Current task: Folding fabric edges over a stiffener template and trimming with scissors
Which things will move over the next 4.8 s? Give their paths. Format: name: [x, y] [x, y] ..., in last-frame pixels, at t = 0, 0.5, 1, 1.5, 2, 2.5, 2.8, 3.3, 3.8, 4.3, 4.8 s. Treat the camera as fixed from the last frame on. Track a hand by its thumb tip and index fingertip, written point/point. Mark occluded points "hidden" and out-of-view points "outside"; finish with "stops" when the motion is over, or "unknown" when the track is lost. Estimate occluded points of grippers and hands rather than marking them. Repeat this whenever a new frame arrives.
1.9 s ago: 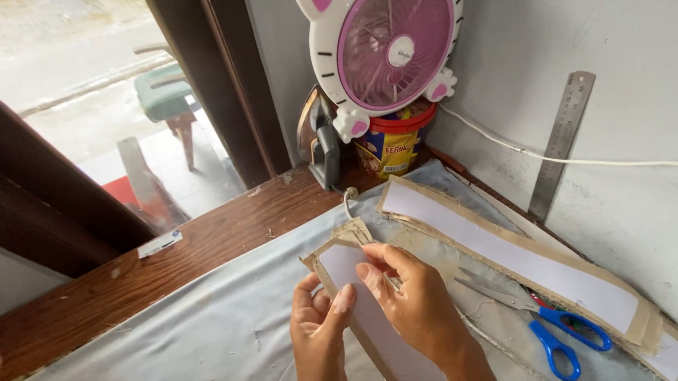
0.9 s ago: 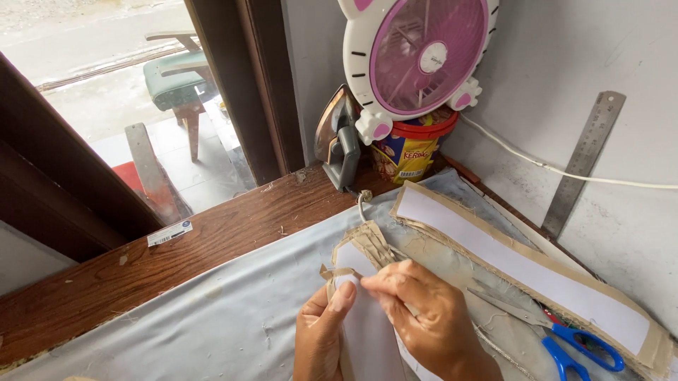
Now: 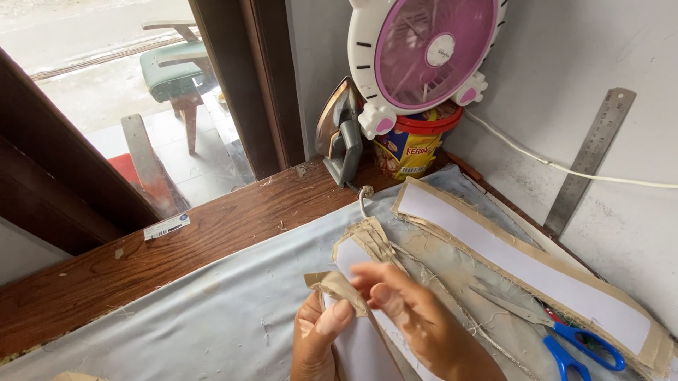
beige fabric collar piece with white stiffener: [358, 341] [360, 350] [383, 344] [367, 342] [367, 332] [379, 329] [331, 297] [353, 252] [364, 289] [384, 332] [387, 336]
left hand: [347, 306]/[356, 307] [349, 341]/[358, 341] [364, 314]/[369, 291] [323, 301]/[321, 298] [325, 291]/[326, 286] [359, 321]/[367, 288] [295, 284]/[296, 252] [345, 294]/[339, 279] [325, 294]/[341, 275] [359, 298]/[368, 287] [360, 296]/[364, 320]
right hand: [380, 290]/[346, 276] [344, 295]/[335, 309] [377, 274]/[383, 292] [365, 290]/[370, 309] [375, 289]/[378, 305] [398, 290]/[373, 284] [395, 314]/[378, 317] [358, 300]/[372, 254] [392, 287]/[385, 270] [409, 279]/[394, 295] [404, 273]/[390, 291]

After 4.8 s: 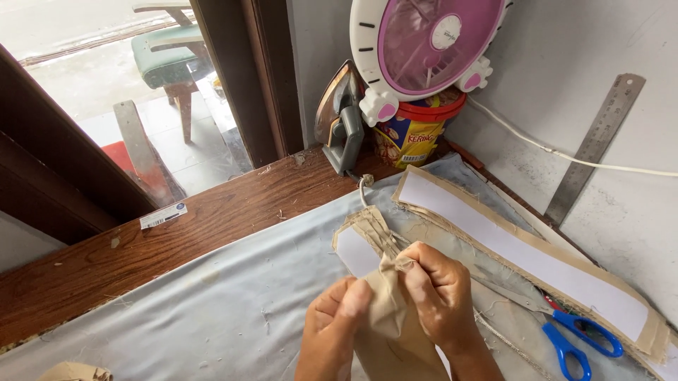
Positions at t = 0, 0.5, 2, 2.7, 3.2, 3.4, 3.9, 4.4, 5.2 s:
beige fabric collar piece with white stiffener: [390, 326] [392, 327] [376, 328] [367, 327] [359, 320] [366, 323] [365, 331] [322, 292] [292, 263]
left hand: [362, 286]/[366, 310] [375, 296]/[366, 304] [348, 272]/[356, 271] [335, 263]/[326, 243] [330, 261]/[345, 262] [338, 267]/[349, 260] [335, 265]/[336, 272] [281, 265]/[281, 257] [290, 264]/[294, 256]
right hand: [408, 264]/[393, 281] [401, 252]/[394, 276] [369, 251]/[373, 262] [354, 261]/[340, 267] [361, 277]/[375, 300] [353, 260]/[349, 262] [352, 272]/[341, 277] [343, 289]/[351, 307] [333, 279]/[342, 295]

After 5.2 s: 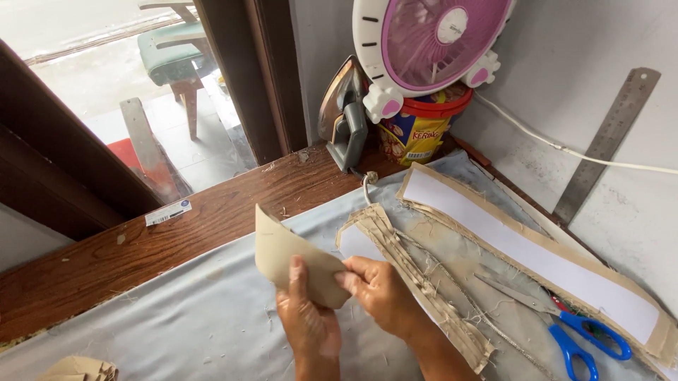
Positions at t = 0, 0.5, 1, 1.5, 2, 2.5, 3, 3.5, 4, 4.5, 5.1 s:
beige fabric collar piece with white stiffener: [297, 259] [308, 255] [325, 229] [335, 244] [337, 249] [330, 240] [321, 274] [329, 304] [341, 280] [351, 273] [334, 264]
left hand: [294, 261]/[299, 253] [308, 258]/[294, 250] [335, 257]/[336, 258] [370, 273]/[375, 261] [374, 278]/[383, 265] [383, 266]/[377, 250] [258, 269]/[242, 269] [338, 271]/[311, 253] [307, 280]/[290, 258] [296, 310]/[284, 317] [251, 289]/[252, 288]
right hand: [338, 276]/[347, 292] [352, 254]/[342, 267] [374, 240]/[359, 252] [367, 252]/[354, 251] [369, 268]/[361, 252] [380, 238]/[370, 244] [388, 235]/[386, 245] [366, 278]/[370, 276] [402, 240]/[398, 245] [417, 239]/[410, 225] [409, 246]/[404, 241]

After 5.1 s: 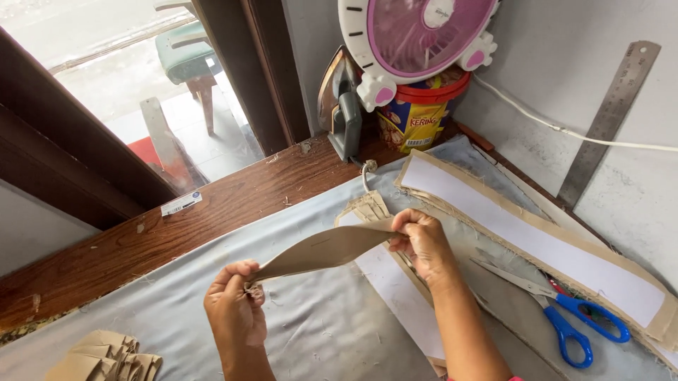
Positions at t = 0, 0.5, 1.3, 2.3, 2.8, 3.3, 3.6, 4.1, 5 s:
beige fabric collar piece with white stiffener: [323, 251] [229, 291] [69, 359] stops
beige fabric collar piece with white stiffener: [394, 284] [398, 284] [387, 254] [336, 293] [333, 307] [325, 305] [338, 294] [330, 299] [320, 301]
right hand: [403, 234]/[396, 229] [384, 230]/[377, 229] [382, 213]/[397, 225] [339, 235]/[336, 242] [330, 250]/[327, 248] [329, 253]/[317, 248] [353, 236]/[351, 220] [336, 243]/[328, 241] [330, 252]/[314, 242]

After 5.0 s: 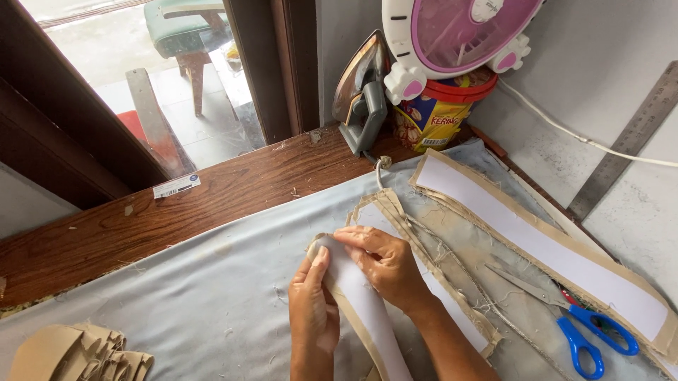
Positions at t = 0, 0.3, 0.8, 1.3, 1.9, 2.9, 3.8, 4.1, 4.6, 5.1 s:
beige fabric collar piece with white stiffener: [364, 307] [356, 321] [361, 319] [372, 318] [386, 315] [343, 246] [365, 315] [375, 303] [383, 297] [383, 301]
left hand: [325, 250]/[330, 239] [322, 247]/[321, 253] [332, 251]/[333, 256] [344, 267]/[342, 266] [354, 264]/[348, 270] [375, 273]/[380, 265] [323, 263]/[303, 228] [354, 264]/[352, 247] [334, 252]/[364, 257] [350, 260]/[369, 252]
right hand: [351, 249]/[335, 238] [340, 271]/[324, 258] [343, 257]/[325, 251] [358, 234]/[362, 248] [363, 240]/[369, 242] [415, 226]/[392, 229] [339, 264]/[334, 248] [369, 239]/[360, 233] [375, 220]/[386, 247] [372, 224]/[390, 252]

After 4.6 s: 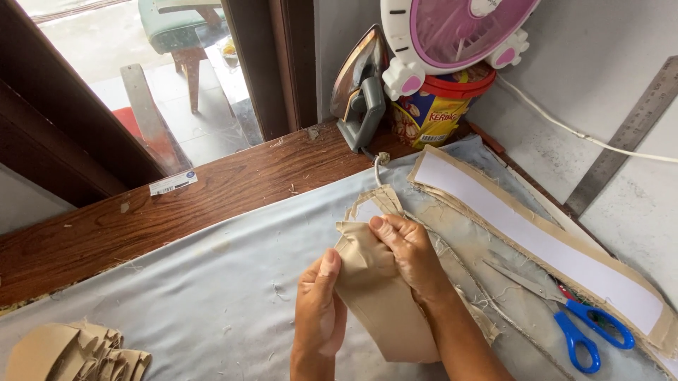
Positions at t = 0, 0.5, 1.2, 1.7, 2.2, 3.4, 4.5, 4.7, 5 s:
beige fabric collar piece with white stiffener: [381, 296] [381, 300] [380, 304] [376, 310] [370, 299] [345, 296] [315, 270] [306, 267] [338, 291]
left hand: [332, 251]/[362, 256] [349, 259]/[367, 251] [354, 267]/[365, 242] [352, 268]/[343, 246] [322, 250]/[343, 245] [297, 250]/[307, 263] [278, 255]/[290, 263] [274, 256]/[286, 254] [294, 248]/[295, 241]
right hand: [373, 218]/[385, 246] [370, 223]/[388, 250] [370, 223]/[394, 249] [356, 236]/[367, 252] [361, 236]/[357, 249] [337, 266]/[342, 277] [337, 252]/[325, 254] [326, 266]/[320, 253] [345, 288]/[357, 297]

